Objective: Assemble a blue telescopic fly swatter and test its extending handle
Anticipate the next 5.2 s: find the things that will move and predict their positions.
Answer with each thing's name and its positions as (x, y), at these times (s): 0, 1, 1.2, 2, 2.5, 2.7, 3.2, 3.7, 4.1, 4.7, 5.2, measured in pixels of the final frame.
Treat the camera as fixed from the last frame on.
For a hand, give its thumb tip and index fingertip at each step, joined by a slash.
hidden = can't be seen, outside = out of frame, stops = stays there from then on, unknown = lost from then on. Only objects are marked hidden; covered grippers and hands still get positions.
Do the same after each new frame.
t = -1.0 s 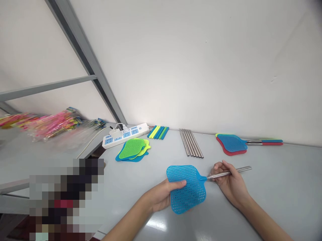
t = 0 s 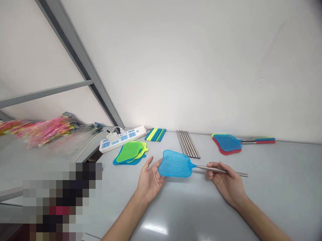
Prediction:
blue fly swatter head on metal rod: (184, 165) (184, 171) (183, 172) (181, 174) (184, 177) (187, 182) (201, 197) (256, 220) (272, 217) (265, 220) (263, 224)
blue handle grip: (163, 135) (163, 135) (165, 134) (165, 135) (164, 139) (164, 140) (172, 142) (182, 155) (179, 154) (181, 158) (180, 161)
left hand: (156, 158)/(165, 159) (165, 144)/(162, 139) (165, 144)/(164, 144) (167, 145)/(166, 140) (162, 142)/(166, 137) (162, 143)/(164, 138) (167, 144)/(166, 142) (172, 147)/(173, 153) (168, 146)/(171, 152) (171, 148)/(174, 153) (175, 149)/(177, 147)
right hand: (222, 162)/(211, 166) (221, 161)/(213, 167) (221, 162)/(212, 167) (218, 163)/(209, 169) (218, 163)/(212, 170) (218, 163)/(213, 171) (222, 160)/(218, 172) (224, 160)/(230, 180) (215, 170)/(218, 180) (210, 175)/(208, 185) (203, 180)/(199, 191)

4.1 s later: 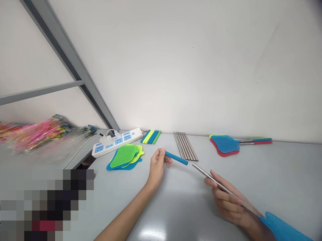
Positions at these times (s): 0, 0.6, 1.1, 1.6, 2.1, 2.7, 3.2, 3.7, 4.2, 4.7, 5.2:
blue fly swatter head on metal rod: (274, 225) (267, 229) (266, 234) outside outside (256, 229) (262, 227) (237, 147) (249, 164) (243, 160) (248, 164)
blue handle grip: (176, 158) (178, 162) (177, 165) (180, 163) (185, 167) (181, 165) (185, 178) (189, 174) (199, 191) (211, 208) (213, 211)
left hand: (165, 150)/(168, 156) (168, 152)/(170, 158) (171, 153)/(174, 150) (179, 159)/(176, 151) (181, 161)/(180, 155) (177, 158)/(175, 157) (185, 177)/(178, 178) (187, 175)/(187, 185) (200, 193)/(199, 200) (211, 206)/(213, 225) (210, 207)/(213, 230)
right hand: (214, 174)/(217, 185) (209, 179)/(207, 191) (201, 185)/(198, 198) (202, 180)/(196, 192) (202, 180)/(193, 189) (202, 180)/(195, 184) (201, 181)/(199, 192) (210, 170)/(205, 170) (223, 160)/(224, 177) (224, 163)/(229, 183) (227, 167)/(230, 191)

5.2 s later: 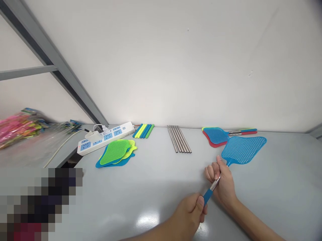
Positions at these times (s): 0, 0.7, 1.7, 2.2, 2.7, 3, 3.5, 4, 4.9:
blue fly swatter head on metal rod: (237, 153) (238, 157) (231, 158) (226, 163) (231, 162) (231, 160) (219, 155) (150, 142) (141, 152)
blue handle grip: (205, 199) (205, 200) (199, 194) (201, 202) (203, 201) (202, 200) (194, 221) (194, 192) (190, 172)
left hand: (203, 195)/(205, 214) (204, 194)/(205, 214) (200, 191)/(203, 208) (202, 200)/(199, 220) (203, 196)/(203, 214) (203, 196)/(203, 215) (205, 204)/(209, 207) (185, 173)/(182, 172) (164, 158)/(175, 156)
right hand: (219, 158)/(221, 179) (219, 160)/(220, 182) (210, 160)/(220, 176) (212, 164)/(218, 183) (216, 164)/(221, 183) (215, 163)/(220, 181) (204, 167)/(208, 182) (198, 168)/(190, 178) (196, 168)/(196, 177)

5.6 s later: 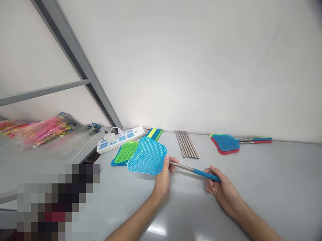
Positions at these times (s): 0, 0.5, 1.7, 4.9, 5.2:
blue fly swatter head on metal rod: (155, 159) (150, 149) (151, 155) (176, 182) (177, 181)
blue handle grip: (207, 175) (196, 181) (196, 189) (240, 195) (240, 195)
left hand: (167, 157)/(176, 163) (158, 149)/(165, 151) (156, 154)/(163, 164) (195, 180)/(196, 193) (195, 179)/(198, 191)
right hand: (212, 167)/(206, 174) (200, 177)/(193, 185) (197, 182)/(193, 194) (198, 181)/(204, 192) (199, 181)/(205, 193)

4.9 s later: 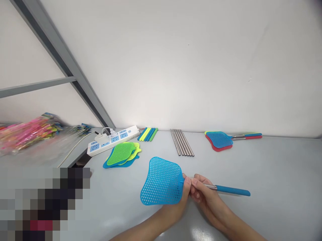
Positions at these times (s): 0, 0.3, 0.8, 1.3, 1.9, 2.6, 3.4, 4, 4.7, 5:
blue fly swatter head on metal rod: (171, 181) (172, 181) (166, 174) (163, 170) (159, 168) (155, 166) (150, 162) (144, 165) (153, 177) (148, 175)
blue handle grip: (233, 191) (233, 191) (242, 185) (242, 180) (244, 179) (248, 179) (249, 171) (243, 179) (252, 178) (251, 183)
left hand: (190, 178)/(191, 191) (190, 177)/(193, 189) (184, 171)/(181, 185) (181, 164)/(177, 176) (177, 162)/(174, 174) (172, 159)/(168, 171) (169, 156)/(163, 169) (158, 159)/(163, 170) (170, 172)/(174, 187) (166, 170)/(175, 185)
right hand: (193, 179)/(198, 190) (194, 179)/(200, 190) (197, 174)/(205, 184) (200, 170)/(209, 180) (202, 168)/(212, 178) (204, 166)/(214, 176) (208, 163)/(218, 171) (205, 167)/(205, 176) (203, 173)/(211, 191) (199, 176)/(207, 195)

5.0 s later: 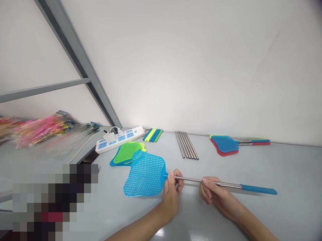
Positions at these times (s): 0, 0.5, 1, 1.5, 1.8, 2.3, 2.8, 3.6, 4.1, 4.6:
blue fly swatter head on metal rod: (154, 175) (151, 172) (140, 190) (145, 178) (143, 174) (144, 175) (141, 198) (140, 191) (140, 190) (139, 185)
blue handle grip: (259, 189) (255, 188) (241, 187) (243, 189) (242, 189) (239, 186) (236, 179) (239, 182) (239, 177) (242, 177)
left hand: (171, 171)/(180, 187) (192, 173)/(186, 188) (197, 179)/(191, 198) (196, 179)/(189, 190) (193, 177)/(186, 187) (193, 177)/(187, 188) (201, 182)/(201, 200) (199, 181)/(193, 192) (197, 179)/(192, 191) (195, 178)/(189, 189)
right hand: (204, 178)/(212, 199) (204, 174)/(211, 194) (199, 181)/(208, 198) (200, 178)/(210, 194) (199, 177)/(210, 192) (200, 176)/(209, 191) (200, 177)/(212, 197) (200, 178)/(212, 195) (202, 174)/(214, 191) (204, 173)/(216, 189)

